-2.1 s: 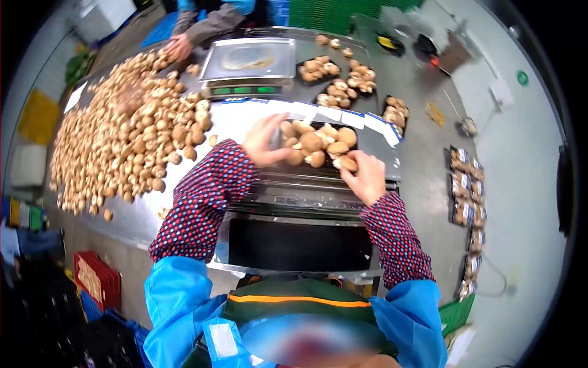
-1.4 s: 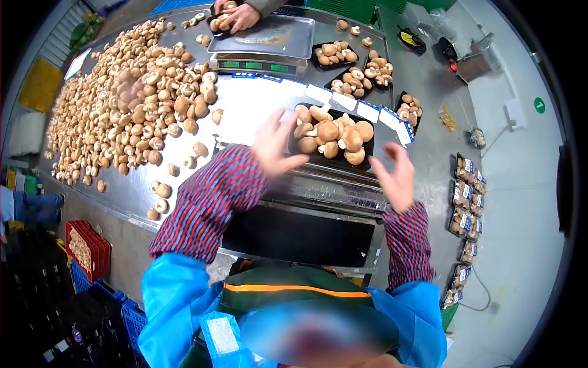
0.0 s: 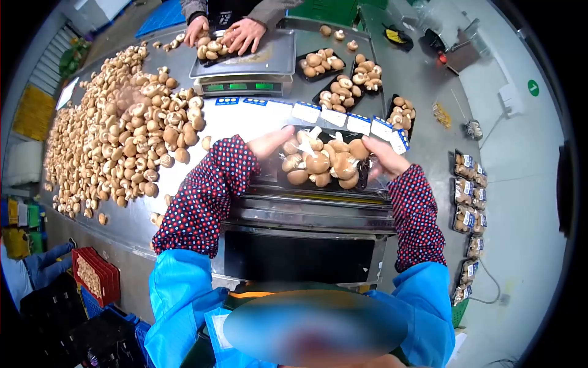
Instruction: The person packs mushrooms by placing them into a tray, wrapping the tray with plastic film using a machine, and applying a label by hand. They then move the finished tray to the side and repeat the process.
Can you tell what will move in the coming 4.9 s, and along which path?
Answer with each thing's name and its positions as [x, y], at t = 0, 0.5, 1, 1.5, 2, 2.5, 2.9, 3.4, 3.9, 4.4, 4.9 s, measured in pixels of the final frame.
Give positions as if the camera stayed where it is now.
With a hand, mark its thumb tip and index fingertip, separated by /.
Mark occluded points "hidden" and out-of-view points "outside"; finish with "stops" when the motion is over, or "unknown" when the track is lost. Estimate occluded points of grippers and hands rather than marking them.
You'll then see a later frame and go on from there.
black tray of mushrooms: [323, 161] [309, 276] [293, 298] [317, 310] [275, 237] [278, 248] [279, 260] [411, 261] [457, 248] stops
black tray of mushrooms: [217, 48] [217, 48] [217, 48] [217, 48] [217, 48] [217, 48] [217, 48] [217, 48] [275, 116] [313, 157] [302, 160]
blue and white label: [399, 141] [399, 141] [399, 141] [399, 141] [402, 141] [291, 283] [285, 255] [425, 273] [466, 246] hidden hidden
clear plastic wrapping film: [322, 175] [310, 252] [294, 290] [305, 207] stops
left hand: [293, 124]/[302, 132] [262, 267]/[269, 254] [230, 274]/[236, 280] [283, 304]/[314, 287] [258, 243]/[286, 246] [243, 242]/[292, 237] [248, 259]/[286, 248] [372, 245]/[382, 211] [284, 137]/[280, 109] [262, 164]/[248, 123] [277, 139]/[274, 123]
right hand: [363, 137]/[353, 141] [360, 264]/[351, 259] [358, 290]/[352, 299] [339, 308]/[331, 293] [415, 138]/[411, 142] [315, 273]/[316, 247] [284, 334]/[280, 321] [424, 269]/[415, 259] [459, 247]/[460, 252] [466, 193]/[465, 186] [339, 141]/[335, 130]

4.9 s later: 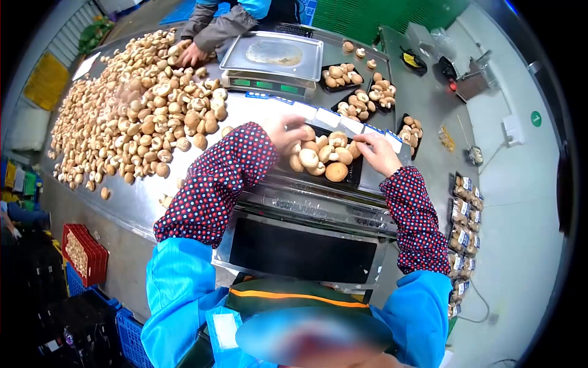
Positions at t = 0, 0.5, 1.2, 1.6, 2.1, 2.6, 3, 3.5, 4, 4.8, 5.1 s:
black tray of mushrooms: [325, 155] [316, 152] [321, 155] [335, 158] [335, 158] [335, 158] [337, 155] [339, 213] [303, 252] [249, 271] [182, 220]
clear plastic wrapping film: [312, 207] [312, 207] [312, 207] [312, 207] [326, 205] [322, 239] [331, 165] [337, 210] [302, 253] [352, 225] [352, 225]
left hand: [305, 133]/[302, 119] [294, 155]/[291, 135] [291, 159]/[287, 141] [298, 178]/[297, 150] [281, 196]/[259, 194] [240, 238]/[233, 256] [314, 114]/[318, 116] [306, 168]/[312, 186] [250, 232]/[253, 237] [206, 260]/[243, 277] [162, 227]/[186, 213]
right hand: [358, 144]/[355, 134] [322, 160]/[322, 144] [332, 146]/[331, 132] [375, 168]/[378, 158] [389, 216]/[398, 221] [411, 267]/[412, 277] [364, 129]/[359, 128] [394, 200]/[376, 199] [350, 266]/[346, 270] [290, 278]/[274, 253] [251, 84]/[266, 90]

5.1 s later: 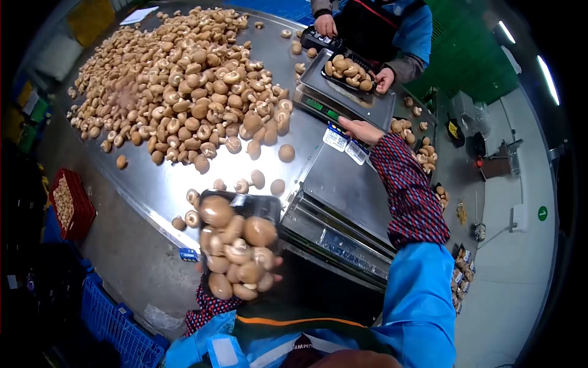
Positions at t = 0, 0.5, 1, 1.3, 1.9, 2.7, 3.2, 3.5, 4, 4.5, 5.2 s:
black tray of mushrooms: [239, 245] [220, 213] [329, 297] [418, 315] [424, 343] [429, 342] stops
black tray of mushrooms: [349, 74] [349, 74] [349, 74] [349, 74] [326, 135] [413, 233] [407, 229] [407, 229] [406, 225] [356, 314] [315, 324]
blue and white label: [336, 137] [331, 192] [335, 282] [408, 312] [423, 343] [429, 342] stops
clear plastic wrapping film: [400, 286] [400, 286] [400, 286] [400, 286] [400, 286] [400, 286] [379, 274] [434, 273] [387, 225] [346, 294] [350, 250]
left hand: [222, 252]/[259, 246] [189, 220]/[234, 196] [291, 290]/[334, 271] [404, 319]/[409, 309] [342, 136]/[345, 120] [407, 241]/[417, 210] [331, 253]/[318, 255] [416, 207]/[426, 243] [399, 194]/[395, 204] [329, 298]/[328, 290] [297, 314]/[302, 315]
right hand: [342, 119]/[346, 127] [341, 198]/[333, 194] [344, 316]/[364, 298] [416, 320]/[412, 305] [420, 345]/[416, 355] [432, 261]/[437, 254] [413, 294]/[412, 302] [483, 289]/[482, 292] [429, 223]/[419, 223] [394, 310]/[386, 303] [338, 331]/[334, 332]

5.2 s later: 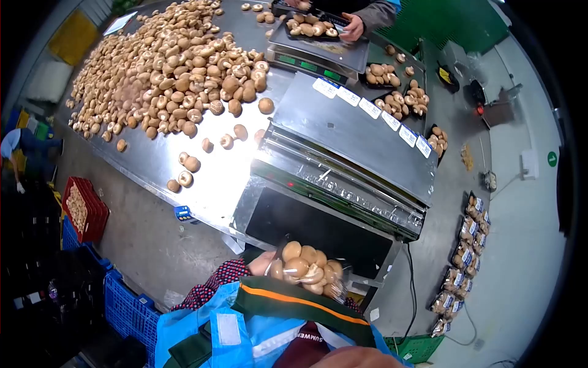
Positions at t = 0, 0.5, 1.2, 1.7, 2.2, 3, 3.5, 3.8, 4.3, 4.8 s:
black tray of mushrooms: [309, 270] [247, 219] [210, 133] [284, 214] [419, 244] [427, 324] [437, 321] stops
black tray of mushrooms: [312, 27] [312, 27] [312, 27] [312, 27] [312, 27] [287, 70] [371, 125] [368, 123] [364, 120] [365, 131]
blue and white label: [324, 87] [324, 87] [289, 89] [300, 196] [426, 245] [424, 327] [435, 323] [449, 318] stops
left hand: [284, 256]/[293, 260] [208, 207]/[260, 223] [204, 125]/[224, 120] [251, 193]/[292, 190] [397, 247]/[405, 254] [295, 64]/[301, 50] [373, 130]/[379, 101] [371, 124]/[375, 99] [343, 140]/[358, 94] [340, 151]/[351, 112]
right hand: [337, 281]/[334, 282] [301, 173]/[286, 150] [312, 85]/[307, 82] [328, 153]/[355, 118] [436, 226]/[440, 211] [430, 325]/[425, 334] [464, 258]/[464, 254] [375, 164]/[390, 157] [378, 115]/[384, 107] [378, 125]/[379, 106]

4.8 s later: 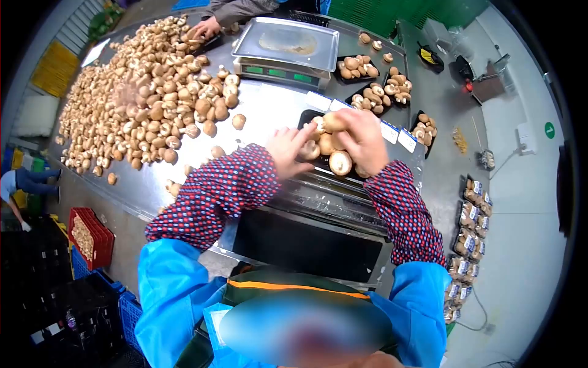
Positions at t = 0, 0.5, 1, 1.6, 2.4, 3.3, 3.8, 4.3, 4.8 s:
black tray of mushrooms: [331, 144] [330, 142] [341, 145] [345, 145] [348, 148] [349, 153] [349, 153] [348, 153] [342, 235]
clear plastic wrapping film: [322, 202] [322, 202] [322, 202] [322, 202] [322, 202] [326, 203] [326, 218] [341, 166] [342, 223]
left hand: [308, 167]/[314, 124] [298, 152]/[305, 138] [325, 170]/[333, 119] [315, 138]/[319, 123] [324, 169]/[339, 120] [266, 188]/[255, 181] [248, 218]/[231, 230] [331, 108]/[332, 106] [307, 200]/[309, 217]
right hand: [343, 135]/[341, 115] [343, 173]/[343, 128] [357, 176]/[359, 131] [352, 178]/[353, 165] [359, 177]/[366, 154] [400, 221]/[408, 225] [402, 262]/[403, 274] [372, 133]/[367, 133] [404, 226]/[384, 221]

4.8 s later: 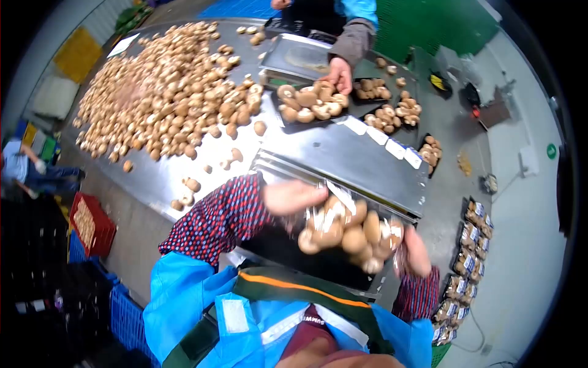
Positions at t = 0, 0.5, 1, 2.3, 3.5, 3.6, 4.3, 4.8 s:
black tray of mushrooms: [351, 232] [318, 253] [314, 272] [323, 202] [436, 333] [444, 318] [455, 199] [461, 198]
black tray of mushrooms: [311, 103] [311, 103] [311, 103] [311, 103] [307, 109] [317, 116] [385, 160] [381, 167]
blue and white label: [355, 125] hidden hidden [361, 240] [445, 334] [453, 318] [463, 197] [467, 195]
clear plastic wrapping film: [349, 228] [317, 248] hidden hidden hidden hidden [346, 214] [346, 214]
left hand: [325, 190]/[323, 210] [271, 221]/[272, 224] [300, 274]/[311, 285] [292, 188]/[330, 188] [305, 106]/[301, 86] [316, 113]/[306, 91] [357, 144]/[364, 118] [355, 158]/[354, 136]
right hand: [408, 225]/[389, 221] [366, 267]/[359, 274] [329, 247]/[330, 245] [370, 228]/[371, 212] [440, 339]/[439, 337] [448, 324]/[448, 316] [454, 204]/[454, 209] [407, 194]/[419, 173]

